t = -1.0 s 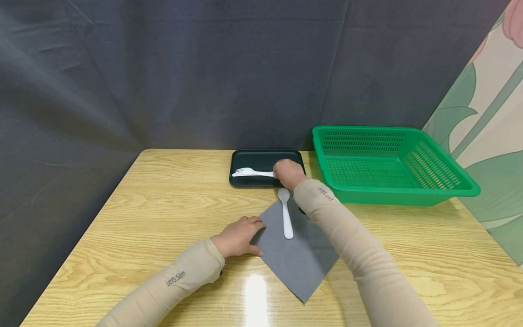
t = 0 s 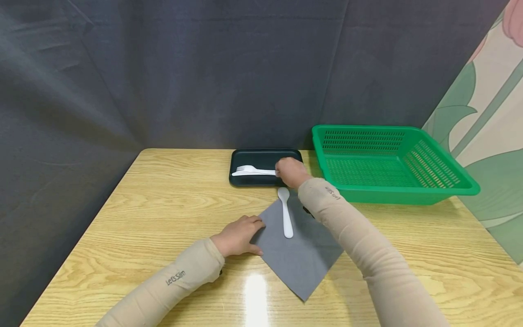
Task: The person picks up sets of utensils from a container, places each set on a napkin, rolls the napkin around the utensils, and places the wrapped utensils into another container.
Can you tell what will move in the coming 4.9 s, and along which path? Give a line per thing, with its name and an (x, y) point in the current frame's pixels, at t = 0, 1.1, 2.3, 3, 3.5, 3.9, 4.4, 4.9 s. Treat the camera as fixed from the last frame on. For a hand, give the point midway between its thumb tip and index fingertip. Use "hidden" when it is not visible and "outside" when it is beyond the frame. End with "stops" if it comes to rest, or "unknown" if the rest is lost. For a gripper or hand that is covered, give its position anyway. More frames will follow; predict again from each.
white plastic fork: (263, 172) (265, 171) (270, 171) (273, 171) (276, 173) (278, 173) stops
right hand: (283, 176) (285, 175) (291, 176) (294, 178) (297, 180) (299, 182) stops

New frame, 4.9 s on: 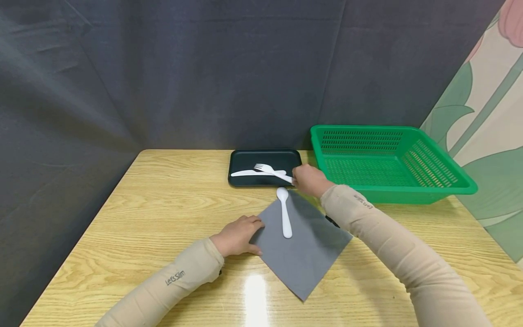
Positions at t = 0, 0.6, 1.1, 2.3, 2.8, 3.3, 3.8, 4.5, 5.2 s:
white plastic fork: (279, 174) (281, 176) (282, 177) (285, 181) (288, 183) (289, 185) (292, 187) (295, 191) (297, 196)
right hand: (300, 184) (302, 185) (303, 186) (305, 191) (306, 194) (307, 196) (309, 199) (309, 204) (308, 215)

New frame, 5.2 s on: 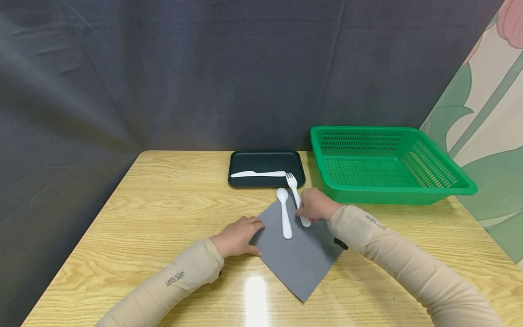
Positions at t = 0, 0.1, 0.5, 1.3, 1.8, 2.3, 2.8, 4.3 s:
white plastic fork: (297, 197) (297, 198) (297, 201) (297, 207) (296, 210) stops
right hand: (308, 216) (308, 216) (308, 218) (306, 222) (306, 225) stops

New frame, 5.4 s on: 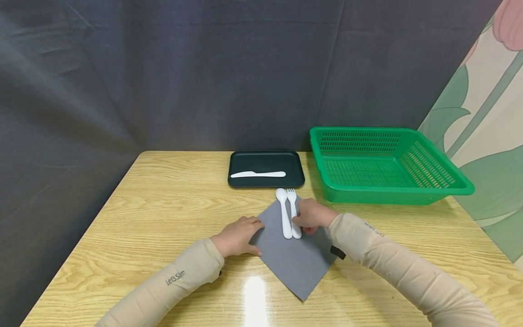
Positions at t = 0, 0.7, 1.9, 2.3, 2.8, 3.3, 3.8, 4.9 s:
right hand: (304, 224) (299, 207) (289, 186) (287, 179) (286, 176) stops

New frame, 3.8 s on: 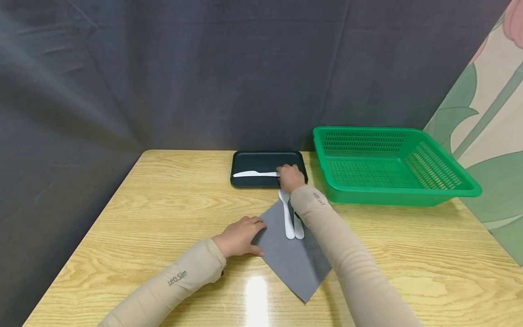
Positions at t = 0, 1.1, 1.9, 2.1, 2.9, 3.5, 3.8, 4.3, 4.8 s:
white plastic knife: (261, 174) (262, 174) (264, 168) (265, 167) (263, 165) (264, 164) stops

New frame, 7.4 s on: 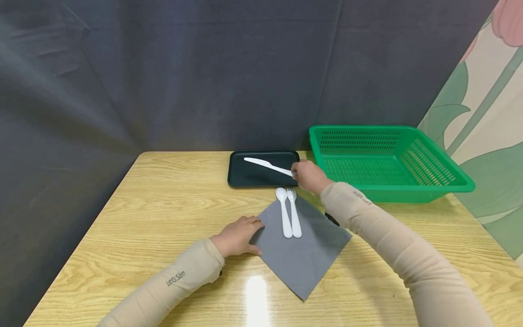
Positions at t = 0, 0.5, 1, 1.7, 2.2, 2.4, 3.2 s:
white plastic knife: (271, 166) (268, 171) (270, 172) (273, 177) (276, 180) (278, 181) (285, 185)
right hand: (299, 176) (297, 182) (299, 183) (301, 189) (305, 193) (307, 194) (313, 201)

